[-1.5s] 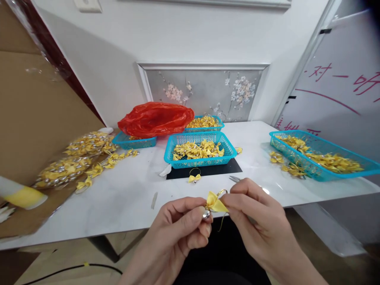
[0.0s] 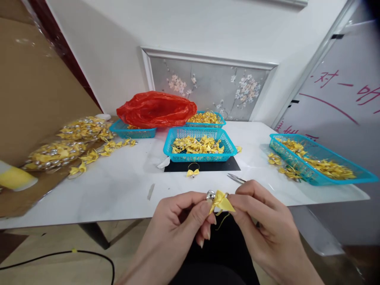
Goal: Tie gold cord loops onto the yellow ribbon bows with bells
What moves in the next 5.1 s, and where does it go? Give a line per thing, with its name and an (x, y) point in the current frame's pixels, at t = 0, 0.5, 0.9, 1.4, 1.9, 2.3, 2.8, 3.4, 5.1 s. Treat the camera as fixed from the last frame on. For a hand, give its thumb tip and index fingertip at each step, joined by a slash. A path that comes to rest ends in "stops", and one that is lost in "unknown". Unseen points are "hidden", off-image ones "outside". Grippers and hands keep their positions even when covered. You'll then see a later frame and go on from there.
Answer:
yellow ribbon bow with bell and gold loop: (220, 203) (218, 202) (217, 202) (219, 204) (219, 201) (221, 197) (221, 207) (215, 203) (210, 220)
left hand: (214, 199)/(216, 225) (214, 200)/(216, 225) (212, 201)/(215, 227) (215, 205)/(220, 209) (213, 192)/(217, 207) (216, 196)/(217, 200) (223, 214)/(220, 208) (214, 211)/(214, 209) (197, 224)/(207, 228)
right hand: (235, 203)/(222, 210) (233, 204)/(223, 210) (228, 204)/(223, 214) (225, 206)/(222, 219) (227, 205)/(221, 215) (229, 205)/(222, 215) (230, 202)/(227, 219) (237, 212)/(230, 209) (258, 233)/(244, 225)

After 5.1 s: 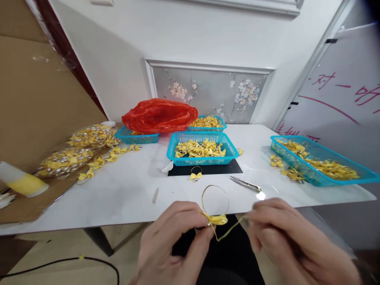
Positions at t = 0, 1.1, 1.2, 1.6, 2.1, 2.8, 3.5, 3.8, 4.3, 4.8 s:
yellow ribbon bow with bell and gold loop: (215, 219) (213, 214) (213, 214) (212, 215) (212, 215) (210, 215) (207, 211) (205, 208) (202, 205) (201, 204)
left hand: (203, 223)/(212, 226) (217, 207)/(218, 210) (217, 206)/(218, 213) (210, 201)/(212, 215) (207, 204)/(211, 217) (205, 203)/(208, 215) (207, 211)/(206, 214) (205, 207)/(200, 211) (200, 205)/(196, 206) (198, 205)/(196, 207)
right hand: (261, 230)/(247, 224) (231, 216)/(221, 220) (229, 213)/(219, 224) (226, 207)/(222, 221) (222, 204)/(218, 217) (219, 206)/(215, 219) (218, 208)/(212, 218) (237, 209)/(221, 202) (227, 218)/(215, 218) (223, 214)/(212, 215)

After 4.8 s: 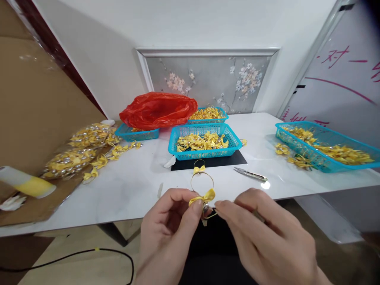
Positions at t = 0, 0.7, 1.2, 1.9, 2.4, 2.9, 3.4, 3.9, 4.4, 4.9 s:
left hand: (201, 200)/(199, 202) (202, 200)/(200, 203) (203, 199)/(203, 204) (201, 203)/(199, 202) (195, 210)/(201, 208) (200, 205)/(203, 204) (199, 201)/(198, 202) (194, 198)/(193, 200) stops
right hand: (227, 207)/(216, 209) (228, 206)/(216, 208) (224, 206)/(214, 208) (215, 210)/(207, 206) (218, 215)/(210, 207) (221, 205)/(212, 212) (213, 206)/(203, 200) (214, 204)/(204, 199) (214, 207)/(206, 199) (217, 206)/(205, 199)

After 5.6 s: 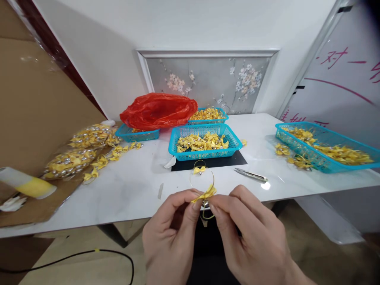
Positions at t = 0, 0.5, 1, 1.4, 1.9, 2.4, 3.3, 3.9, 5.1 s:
yellow ribbon bow with bell and gold loop: (205, 196) (206, 196) (209, 198) (214, 202) (219, 209) (223, 224) (223, 216) stops
left hand: (200, 199)/(202, 199) (199, 199)/(201, 200) (200, 203)/(205, 203) (207, 211)/(214, 209) (211, 208)/(214, 212) (215, 213)/(218, 221) (216, 208)/(220, 218) (219, 207)/(220, 214) (226, 218)/(220, 203)
right hand: (220, 207)/(208, 207) (222, 209)/(207, 203) (223, 204)/(210, 207) (220, 203)/(220, 201) (223, 189)/(220, 200) (222, 211)/(221, 213) (255, 160)/(258, 166) (236, 206)/(230, 212) (235, 194)/(229, 204)

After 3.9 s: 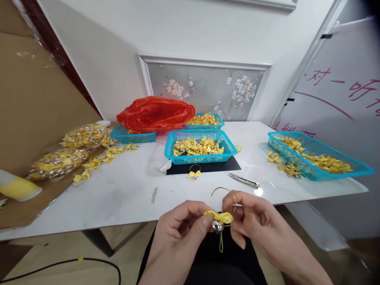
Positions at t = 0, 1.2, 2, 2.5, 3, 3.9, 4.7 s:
yellow ribbon bow with bell and gold loop: (218, 218) (217, 218) (215, 216) (212, 218) (210, 213) (209, 212) (197, 204)
left hand: (213, 211)/(214, 218) (220, 222)/(215, 207) (214, 216)/(205, 197) (216, 228)/(206, 195) (210, 216)/(203, 191) (212, 218)/(201, 195) (202, 203)/(186, 183)
right hand: (230, 210)/(224, 217) (229, 198)/(223, 208) (232, 212)/(222, 223) (216, 206)/(224, 229) (215, 204)/(223, 229) (218, 201)/(221, 225) (237, 200)/(224, 186)

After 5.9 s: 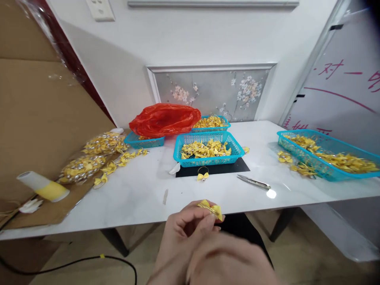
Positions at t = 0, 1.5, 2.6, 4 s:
yellow ribbon bow with bell and gold loop: (211, 210) (208, 208) (204, 204) (205, 202)
left hand: (219, 215)/(221, 221) (211, 209)/(214, 222) (205, 211)/(213, 212) (205, 206)/(211, 219)

